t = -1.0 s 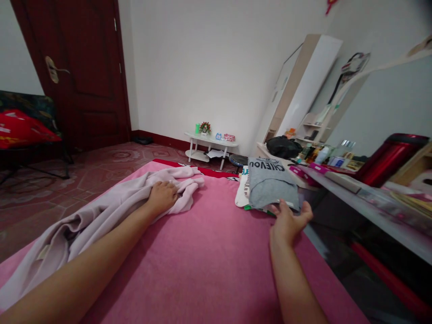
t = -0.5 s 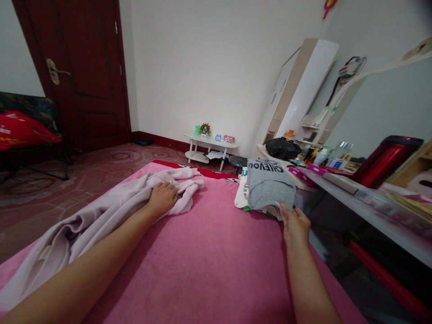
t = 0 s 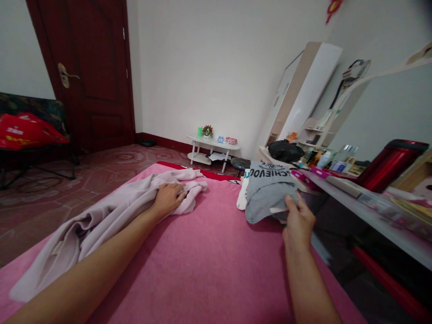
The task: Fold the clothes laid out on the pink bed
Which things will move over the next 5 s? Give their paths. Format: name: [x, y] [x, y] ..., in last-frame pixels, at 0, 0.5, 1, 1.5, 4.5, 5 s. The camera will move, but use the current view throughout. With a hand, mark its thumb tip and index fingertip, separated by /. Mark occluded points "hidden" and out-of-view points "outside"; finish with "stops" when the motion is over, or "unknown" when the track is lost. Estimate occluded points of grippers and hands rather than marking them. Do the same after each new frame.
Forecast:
gray T-shirt with black lettering: [270, 193] [187, 263] [182, 265] [173, 276] [144, 261] [89, 157]
left hand: [186, 193]/[187, 187] [175, 228]/[184, 223] [148, 257]/[144, 252] [127, 305]/[132, 297] [100, 318]/[142, 255] [58, 159]/[76, 136]
right hand: [283, 196]/[284, 193] [229, 220]/[226, 212] [219, 229]/[224, 228] [245, 217]/[244, 215] unknown

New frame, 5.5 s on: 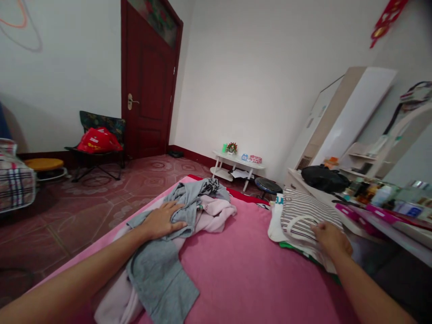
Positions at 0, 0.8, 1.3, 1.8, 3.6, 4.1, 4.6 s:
brown and white striped garment: [280, 254] [222, 295] [236, 227] [219, 277] [211, 307] [214, 298] [184, 199]
left hand: [185, 224]/[184, 206] [210, 286]/[212, 267] [209, 238]/[214, 234] [186, 210]/[180, 207] [174, 268]/[180, 262] unknown

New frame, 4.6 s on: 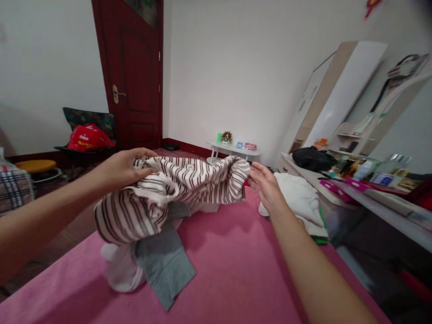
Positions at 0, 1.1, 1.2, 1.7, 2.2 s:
gray T-shirt with black lettering: [165, 257] [165, 257] [154, 239] [169, 222] [182, 208]
white buttoned garment: [298, 195] [294, 191] [295, 193] [227, 262] [226, 258]
left hand: [164, 168]/[159, 156] [165, 281]/[152, 290] [155, 289]/[160, 275] unknown
right hand: [250, 177]/[249, 170] [289, 208]/[292, 209] [290, 209]/[293, 210] [235, 234]/[238, 238] [248, 234]/[251, 237]

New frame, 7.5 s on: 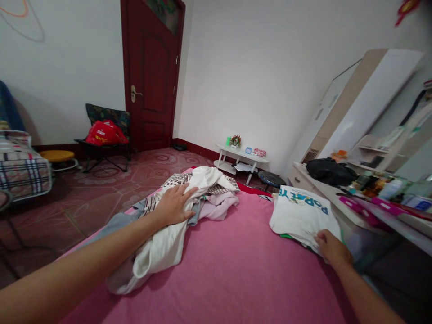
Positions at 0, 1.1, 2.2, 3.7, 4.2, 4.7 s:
white shirt with blue print: [304, 216] [241, 295] [247, 274] [230, 242] [336, 277] [268, 276]
left hand: [193, 212]/[197, 188] [210, 306]/[222, 279] [230, 299]/[243, 258] [174, 157]/[166, 151] [209, 310]/[234, 253] [192, 189]/[196, 182]
right hand: [317, 235]/[317, 238] [252, 256]/[252, 253] [278, 244]/[284, 249] [278, 287]/[279, 280] unknown

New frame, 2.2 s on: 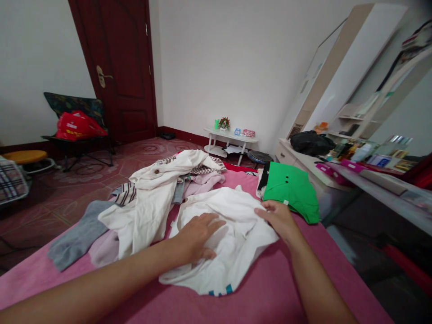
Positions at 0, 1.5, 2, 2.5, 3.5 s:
white shirt with blue print: [226, 236] [195, 206] [297, 225] [228, 228] [160, 218]
left hand: [212, 257]/[224, 225] [127, 129]/[116, 123] [193, 267]/[214, 221] [158, 164]/[167, 159] [135, 220]/[153, 194]
right hand: [255, 208]/[260, 212] [253, 242]/[255, 236] unknown

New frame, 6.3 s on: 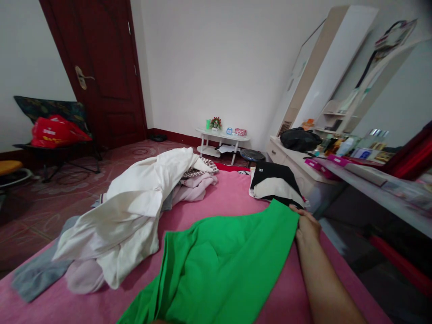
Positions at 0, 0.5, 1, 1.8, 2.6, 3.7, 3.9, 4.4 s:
green shirt: [223, 265] [225, 259] [225, 264] [228, 264] [198, 227] [138, 223] [216, 240] [215, 253]
right hand: [296, 209]/[298, 209] [250, 232]/[239, 219] [249, 259]/[244, 252] [268, 196]/[270, 197] [385, 181]/[403, 189] [300, 191]/[299, 177] [331, 180]/[338, 167] unknown

